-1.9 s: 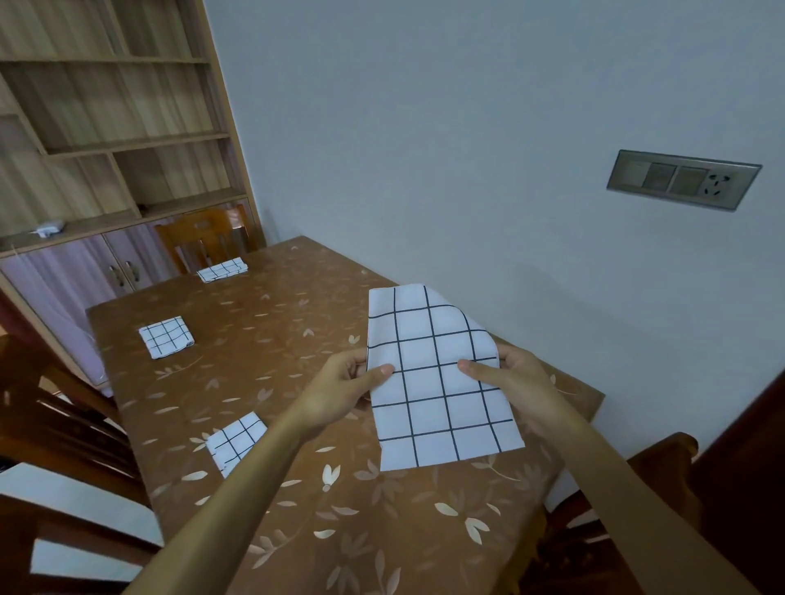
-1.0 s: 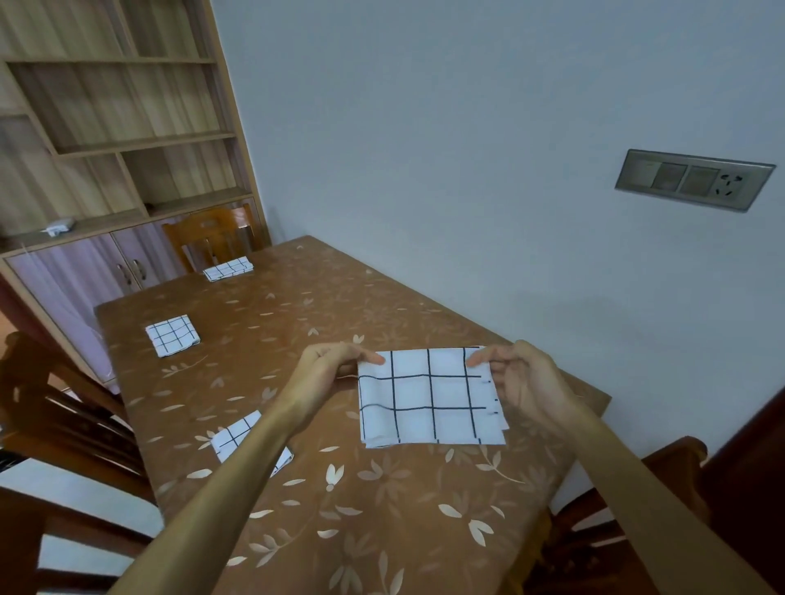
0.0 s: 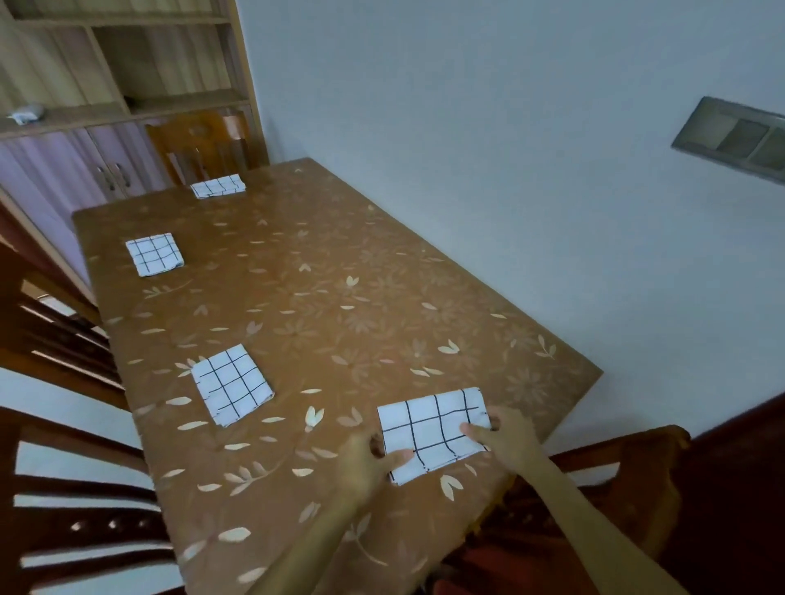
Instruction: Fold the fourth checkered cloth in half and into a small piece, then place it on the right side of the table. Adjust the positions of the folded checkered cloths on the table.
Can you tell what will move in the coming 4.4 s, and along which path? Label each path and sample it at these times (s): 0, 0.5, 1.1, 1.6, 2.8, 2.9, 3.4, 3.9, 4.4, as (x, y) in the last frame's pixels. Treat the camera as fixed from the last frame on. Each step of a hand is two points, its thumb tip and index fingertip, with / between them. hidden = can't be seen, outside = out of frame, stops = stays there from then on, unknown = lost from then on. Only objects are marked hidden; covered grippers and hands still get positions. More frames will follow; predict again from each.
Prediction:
white checkered cloth: (434, 433) (440, 449) (438, 445) (446, 450) (486, 435) (484, 437) (490, 429) stops
left hand: (411, 454)/(397, 440) (412, 465)/(404, 469) (423, 476)/(404, 445) (422, 488)/(411, 461) (471, 469)/(456, 434) (469, 474)/(454, 439) (430, 443)/(415, 423) (305, 449)/(290, 445) (235, 437)/(227, 436)
right hand: (462, 428)/(464, 425) (477, 432)/(473, 431) (425, 468)/(408, 427) (437, 456)/(429, 431) (479, 434)/(497, 398) (478, 436)/(495, 400) (462, 425)/(460, 397) (380, 411)/(381, 400) (295, 413)/(291, 403)

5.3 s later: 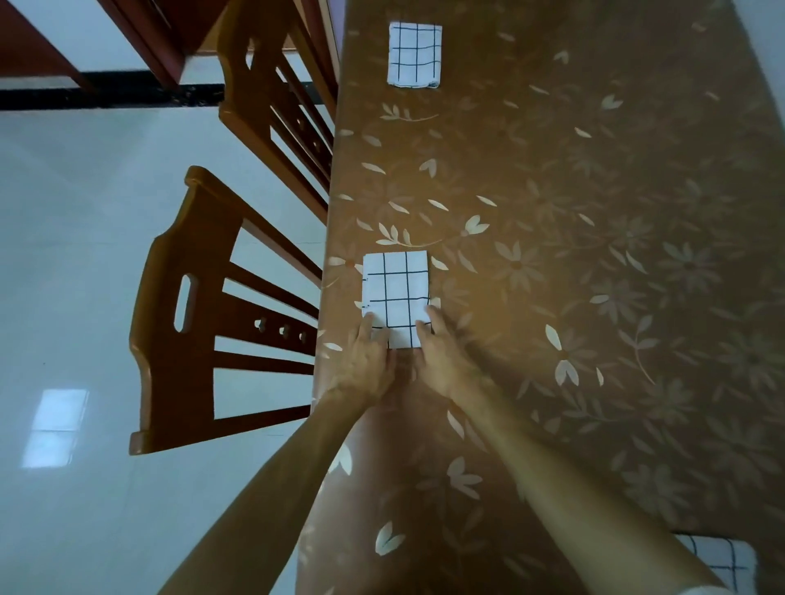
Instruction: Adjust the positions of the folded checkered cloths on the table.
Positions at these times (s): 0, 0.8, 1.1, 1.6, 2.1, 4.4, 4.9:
white checkered cloth: (396, 298) (357, 333) (358, 333) (365, 328) stops
left hand: (392, 346)/(387, 334) (351, 396)/(346, 367) (349, 393)/(343, 364) (234, 404)/(236, 398) (100, 337)/(109, 335) outside (395, 25)/(413, 25)
right hand: (420, 349)/(421, 325) (375, 391)/(383, 373) (378, 390)/(384, 355) (292, 425)/(307, 398) (161, 354)/(196, 335) (385, 49)/(409, 55) (407, 73)/(428, 69)

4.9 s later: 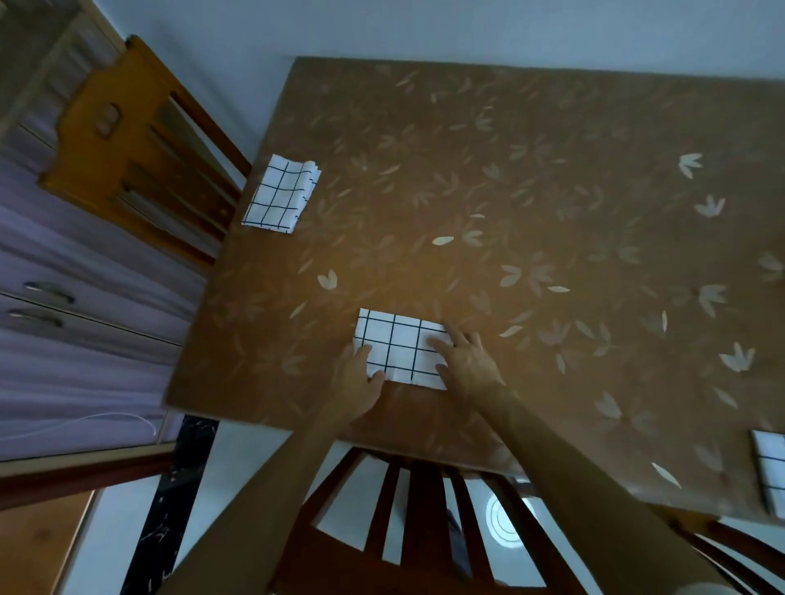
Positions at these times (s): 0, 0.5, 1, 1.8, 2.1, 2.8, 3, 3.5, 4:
white checkered cloth: (401, 348) (417, 375) (419, 391) (417, 399) (417, 400) (430, 399) stops
left hand: (381, 368)/(367, 344) (392, 406)/(381, 379) (391, 428)/(379, 399) (384, 422)/(375, 390) (371, 423)/(373, 402) (158, 403)/(165, 400) (57, 404)/(74, 403) (68, 339)/(82, 341) (179, 220)/(191, 218)
right hand: (440, 364)/(431, 337) (456, 397)/(447, 363) (457, 419)/(447, 385) (452, 398)/(448, 364) (445, 392)/(444, 359) (260, 390)/(283, 372) (176, 390)/(204, 368) (151, 317)/(176, 304) (237, 227)/(258, 219)

